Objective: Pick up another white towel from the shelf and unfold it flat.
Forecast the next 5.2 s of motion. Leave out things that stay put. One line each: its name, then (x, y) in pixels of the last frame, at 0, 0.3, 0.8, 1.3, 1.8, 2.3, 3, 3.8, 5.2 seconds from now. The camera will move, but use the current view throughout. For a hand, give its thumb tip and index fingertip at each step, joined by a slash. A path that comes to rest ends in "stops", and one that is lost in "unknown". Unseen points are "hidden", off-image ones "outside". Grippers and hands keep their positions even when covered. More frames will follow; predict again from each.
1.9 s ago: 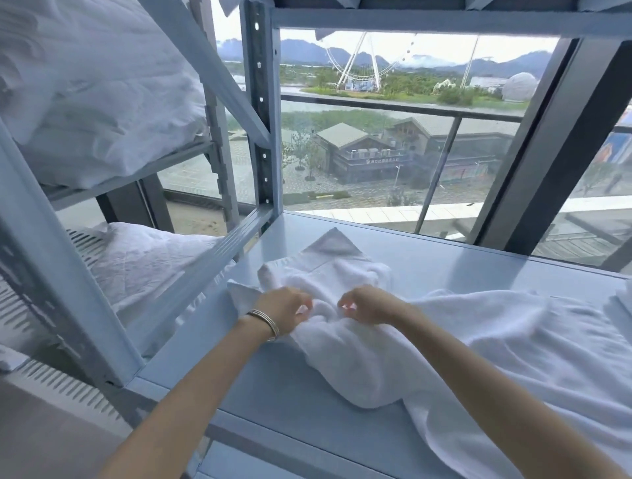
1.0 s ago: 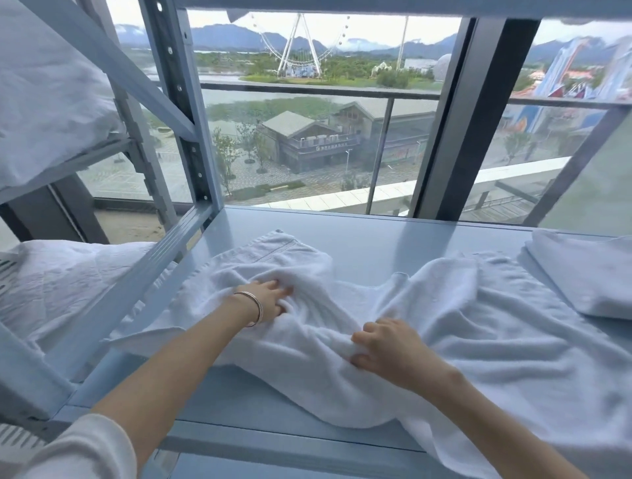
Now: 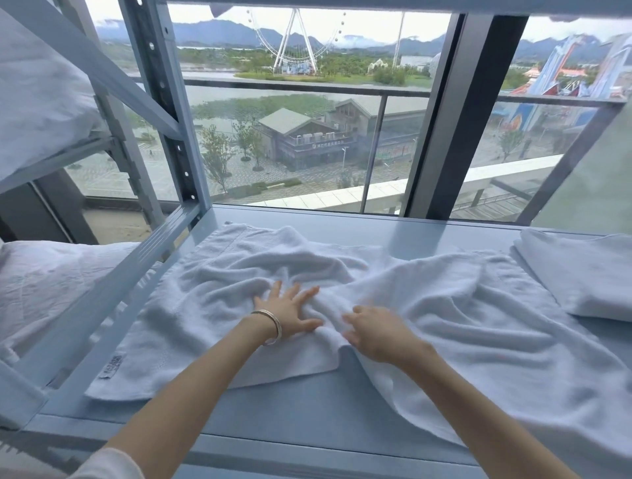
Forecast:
white terry towel: (346, 306) (349, 298) (338, 328) (361, 327) (357, 320) (357, 325) (364, 312) (340, 320) (348, 333)
left hand: (323, 323)/(318, 286) (317, 362)/(326, 300) (305, 304)/(314, 292) (322, 340)/(347, 278) (353, 381)/(365, 310) (422, 384)/(428, 336) (363, 315)/(376, 303) (410, 383)/(438, 344) (405, 365)/(435, 345)
right hand: (344, 323)/(344, 313) (357, 311)/(353, 282) (347, 340)/(343, 341) (408, 378)/(421, 322) (370, 343)/(381, 304) (435, 385)/(439, 355) (473, 363)/(464, 339) (533, 404)/(498, 380) (565, 318)/(561, 325)

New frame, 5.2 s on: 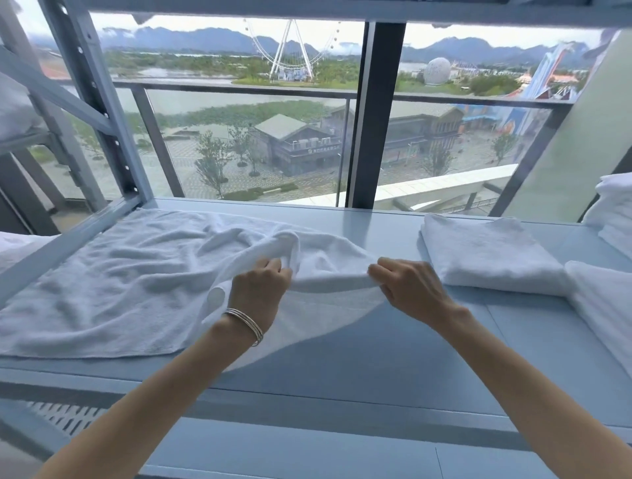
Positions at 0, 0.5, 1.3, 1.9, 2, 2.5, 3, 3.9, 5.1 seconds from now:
white terry towel: (188, 281) (221, 289) (159, 298) (204, 292) (230, 298) (275, 296) (254, 300) (252, 284) (254, 300)
left hand: (252, 314)/(273, 296) (372, 281)/(368, 274) (58, 288)/(60, 250) (193, 342)/(212, 308) (228, 353)/(248, 316) (254, 306)/(263, 283) (260, 314)/(268, 294) (273, 318)/(290, 305) (263, 364)/(278, 355)
right hand: (385, 272)/(383, 278) (455, 211)/(447, 211) (133, 209)/(117, 200) (206, 315)/(222, 293) (250, 316)/(257, 295) (296, 317)/(304, 293) (280, 298)/(284, 287) (340, 319)/(326, 317) (369, 394)/(364, 391)

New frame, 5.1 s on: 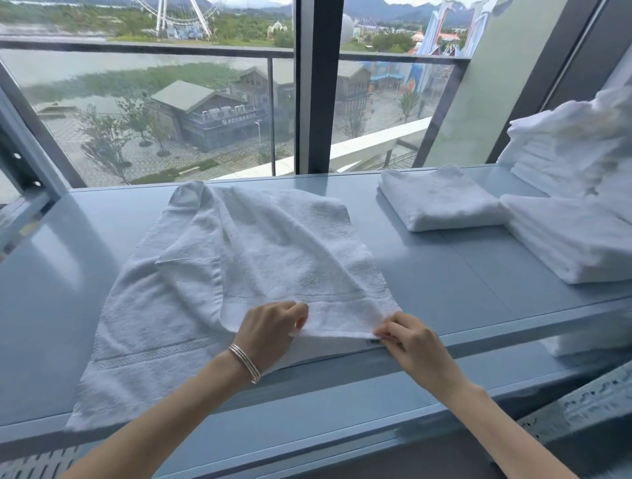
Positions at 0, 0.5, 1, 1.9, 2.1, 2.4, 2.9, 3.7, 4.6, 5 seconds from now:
white terry towel: (252, 281) (253, 283) (258, 277) (249, 278) (239, 280) (240, 287) (273, 280) (227, 263) (267, 256) (261, 247)
left hand: (278, 341)/(295, 328) (294, 338)/(303, 326) (248, 345)/(248, 328) (157, 395)/(157, 377) (137, 362)/(141, 363) (155, 419)/(147, 414) (244, 340)/(259, 328) (166, 324)/(164, 310) (226, 324)/(244, 316) (219, 302)/(222, 280)
right hand: (382, 340)/(378, 338) (336, 321)/(333, 325) (283, 337)/(277, 316) (220, 380)/(214, 370) (218, 378)/(198, 354) (209, 390)/(198, 380) (277, 312)/(294, 294) (275, 263)/(268, 247) (330, 291)/(318, 291) (288, 311)/(287, 293)

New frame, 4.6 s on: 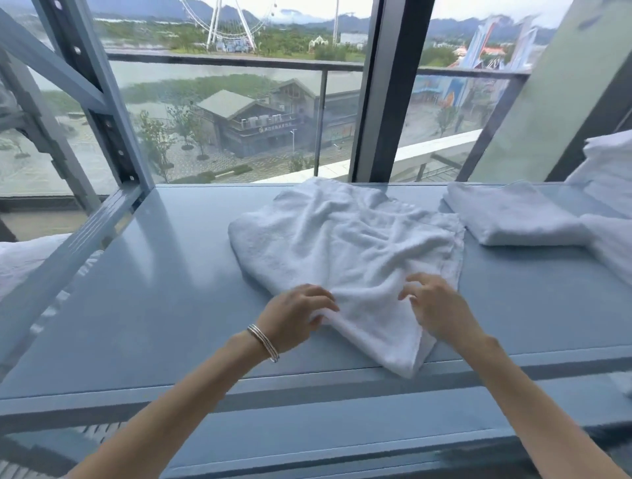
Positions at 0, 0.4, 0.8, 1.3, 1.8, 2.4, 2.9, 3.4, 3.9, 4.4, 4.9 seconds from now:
white terry towel: (355, 257) (347, 248) (279, 263) (311, 244) (304, 246) (303, 235) (310, 270) (326, 255) (327, 295) (322, 282) (292, 271)
left hand: (319, 318)/(335, 312) (311, 296)/(304, 277) (303, 333)/(279, 313) (275, 298)/(278, 274) (225, 286)/(218, 260) (184, 241)/(189, 228) (214, 298)/(201, 281) (185, 300)/(182, 289) (241, 334)/(243, 322) (268, 331)/(265, 293) (279, 327)/(265, 280)
right hand: (414, 297)/(400, 296) (373, 312)/(365, 295) (365, 289)/(341, 280) (410, 292)/(410, 283) (403, 297)/(391, 286) (448, 232)/(432, 229) (436, 324)/(429, 286) (482, 275)/(480, 270) (453, 325)/(444, 316) (372, 369)/(356, 352) (327, 319)/(321, 301)

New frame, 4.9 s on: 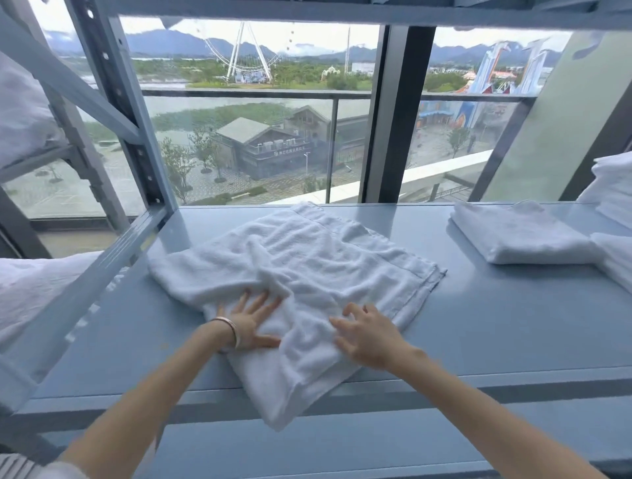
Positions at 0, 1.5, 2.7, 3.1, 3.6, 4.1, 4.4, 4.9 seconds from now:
white terry towel: (301, 286) (303, 281) (299, 295) (303, 296) (318, 305) (352, 302) (342, 298) (341, 292)
left hand: (289, 340)/(277, 295) (266, 364)/(268, 338) (157, 391)/(198, 344) (269, 315)/(266, 288) (277, 320)/(267, 293) (297, 303)/(298, 281) (290, 308)/(284, 283) (299, 308)/(290, 285)
right hand: (334, 333)/(329, 316) (437, 314)/(420, 311) (446, 343)/(442, 340) (374, 307)/(374, 287) (330, 322)/(334, 295) (357, 305)/(364, 285) (347, 302)/(345, 278) (309, 303)/(309, 284)

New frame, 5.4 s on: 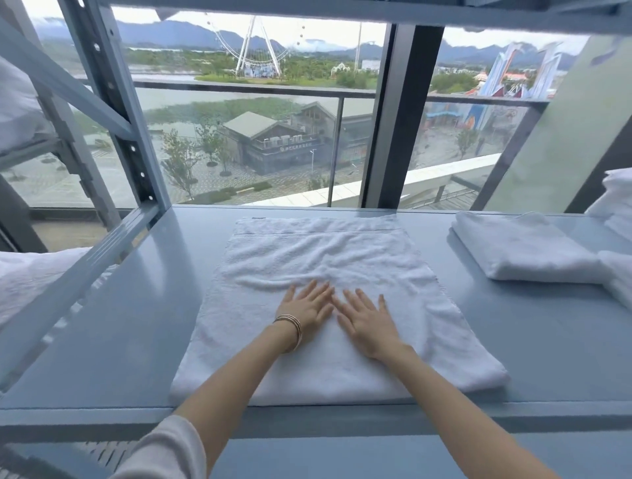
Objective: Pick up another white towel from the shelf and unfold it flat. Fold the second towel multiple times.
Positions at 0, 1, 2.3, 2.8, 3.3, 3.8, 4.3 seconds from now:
white terry towel: (331, 301) (325, 304) (371, 301) (394, 307) (312, 298) (310, 317) (311, 321)
left hand: (331, 304)/(334, 284) (319, 335)/(296, 308) (283, 326)/(274, 300) (329, 301)/(340, 284) (249, 305)/(250, 282) (287, 382)/(297, 337) (270, 447)/(293, 391)
right hand: (339, 310)/(337, 292) (376, 284)/(381, 268) (288, 318)/(302, 299) (393, 343)/(385, 328) (311, 317)/(302, 292) (344, 357)/(349, 344) (378, 430)/(358, 410)

